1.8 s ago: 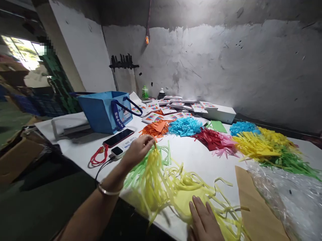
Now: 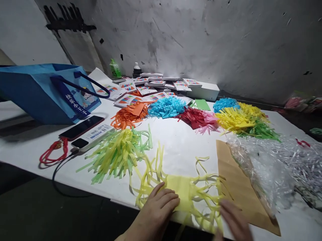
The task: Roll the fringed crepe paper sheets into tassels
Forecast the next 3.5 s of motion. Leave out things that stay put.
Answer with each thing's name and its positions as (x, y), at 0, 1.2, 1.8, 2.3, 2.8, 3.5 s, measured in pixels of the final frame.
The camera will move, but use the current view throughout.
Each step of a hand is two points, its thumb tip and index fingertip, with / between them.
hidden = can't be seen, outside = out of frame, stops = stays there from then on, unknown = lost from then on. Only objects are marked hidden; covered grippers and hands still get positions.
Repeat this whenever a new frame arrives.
yellow fringed crepe paper sheet: (180, 193) (184, 188) (180, 191) (180, 194) (179, 209) (178, 211)
left hand: (172, 204)/(182, 204) (170, 180)/(168, 189) (171, 196)/(175, 201) (170, 186)/(170, 193) (177, 214)/(174, 209) (168, 202)/(169, 212)
right hand: (208, 222)/(201, 208) (229, 192)/(229, 179) (187, 208)/(180, 199) (191, 193)/(189, 200) (183, 220)/(182, 209) (192, 211)/(185, 210)

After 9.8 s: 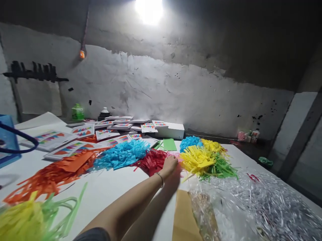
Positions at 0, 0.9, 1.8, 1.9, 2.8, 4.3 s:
stack of pink fringed sheets: (176, 163) outside outside outside outside hidden
left hand: (182, 159)/(180, 157) outside outside outside outside outside

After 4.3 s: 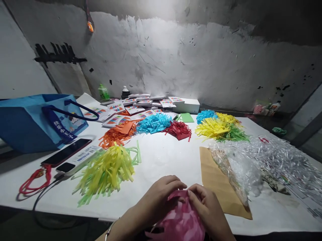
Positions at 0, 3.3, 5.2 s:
stack of pink fringed sheets: (180, 218) (194, 130) (194, 130)
pink fringed crepe paper sheet: hidden (199, 196) (175, 187)
left hand: (181, 194)/(186, 191) (196, 221)/(208, 215) (165, 199)/(170, 197)
right hand: (186, 190)/(184, 199) (227, 182)/(214, 173) (191, 210)/(184, 201)

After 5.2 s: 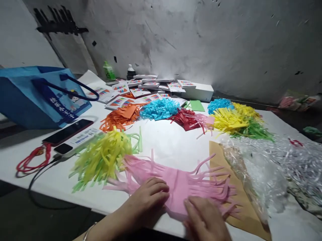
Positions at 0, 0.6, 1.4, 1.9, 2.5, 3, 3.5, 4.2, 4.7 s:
pink fringed crepe paper sheet: (177, 187) (175, 192) (171, 183) (171, 186) (167, 189) (168, 191) (167, 198) (168, 196) (169, 202)
left hand: (164, 200)/(170, 200) (164, 206)/(169, 211) (161, 176)/(160, 184) (163, 187)/(167, 193) (156, 186)/(154, 194) (164, 191)/(165, 186) (160, 196)/(159, 201) (160, 194)/(162, 197) (164, 197)/(163, 202)
right hand: (195, 219)/(187, 208) (183, 213)/(180, 215) (181, 191)/(175, 184) (179, 200)/(171, 193) (180, 186)/(180, 195) (175, 193)/(171, 196) (181, 202)/(175, 204) (175, 196)/(173, 208) (182, 204)/(175, 208)

